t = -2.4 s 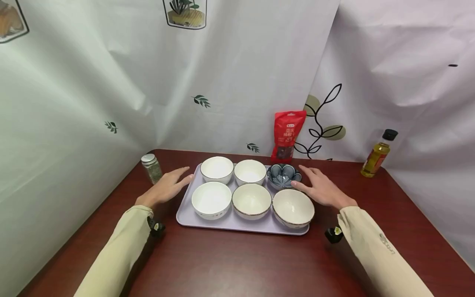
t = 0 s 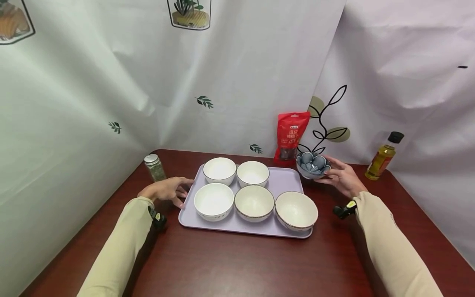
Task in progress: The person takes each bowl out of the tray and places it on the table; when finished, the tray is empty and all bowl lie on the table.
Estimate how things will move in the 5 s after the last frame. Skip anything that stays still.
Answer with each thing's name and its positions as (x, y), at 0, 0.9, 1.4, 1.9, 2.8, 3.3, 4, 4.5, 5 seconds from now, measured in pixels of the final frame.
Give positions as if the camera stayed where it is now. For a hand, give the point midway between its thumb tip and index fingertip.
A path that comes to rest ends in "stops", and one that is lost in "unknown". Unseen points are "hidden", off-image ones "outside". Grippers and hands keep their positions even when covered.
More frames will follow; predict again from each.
cream bowl with brown rim: (296, 210) (296, 210) (296, 210) (296, 210) (296, 210) (296, 211) (306, 206) (329, 193) (350, 181)
right hand: (324, 164) (327, 165) (330, 162) (324, 177) (304, 203) (305, 203) (316, 199) (342, 189) (364, 183)

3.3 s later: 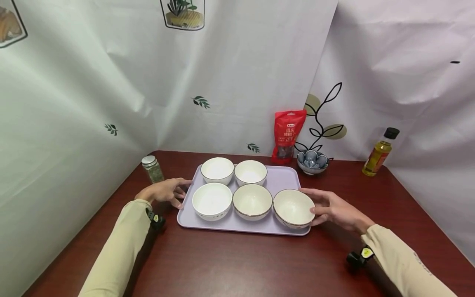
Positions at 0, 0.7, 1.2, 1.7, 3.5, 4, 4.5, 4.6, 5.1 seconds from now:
cream bowl with brown rim: (294, 209) (303, 203) (326, 191) (347, 178) (346, 165) stops
right hand: (302, 201) (313, 197) (339, 186) (361, 179) unknown

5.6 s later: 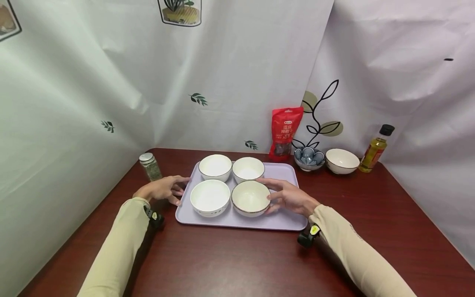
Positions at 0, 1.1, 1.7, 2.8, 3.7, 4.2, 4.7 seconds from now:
cream bowl with brown rim: (251, 199) (309, 186) (316, 183) stops
right hand: (259, 191) (322, 182) (329, 181) (321, 157) (256, 165) (256, 167) (262, 168)

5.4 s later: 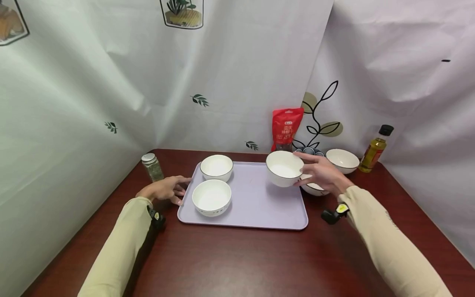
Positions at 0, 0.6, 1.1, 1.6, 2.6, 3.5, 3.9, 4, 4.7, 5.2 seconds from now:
white ribbed bowl with dark rim: (285, 168) (338, 167) (348, 176) (357, 184) stops
white patterned bowl: (212, 198) (212, 198) (212, 198) (212, 198) (212, 198) (212, 198) (211, 198) (212, 199) (221, 195) (249, 194)
right hand: (296, 162) (351, 164) unknown

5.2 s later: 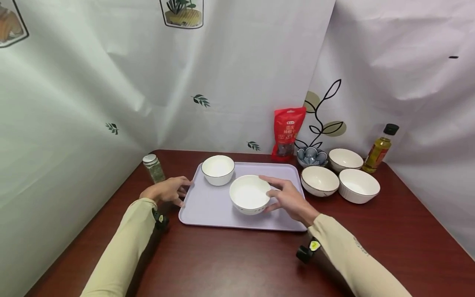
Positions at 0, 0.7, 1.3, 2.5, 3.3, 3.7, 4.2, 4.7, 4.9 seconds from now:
white patterned bowl: (250, 195) (295, 201) (327, 212) stops
right hand: (260, 187) (305, 193) (336, 203) (342, 203) (323, 172) (266, 167) (226, 162) stops

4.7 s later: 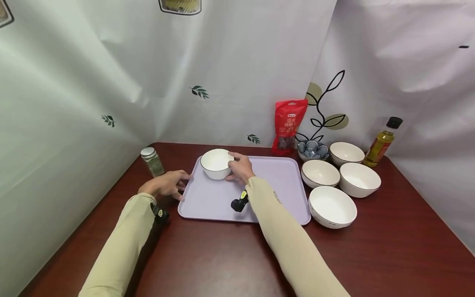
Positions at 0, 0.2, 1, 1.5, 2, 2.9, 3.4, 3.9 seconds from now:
white ribbed bowl with dark rim: (217, 164) (217, 164) (236, 163) (270, 176) (299, 182) (366, 193) (391, 208) hidden
right hand: (225, 159) (226, 159) (244, 155) (280, 170) (312, 177) (382, 190) (410, 207) unknown

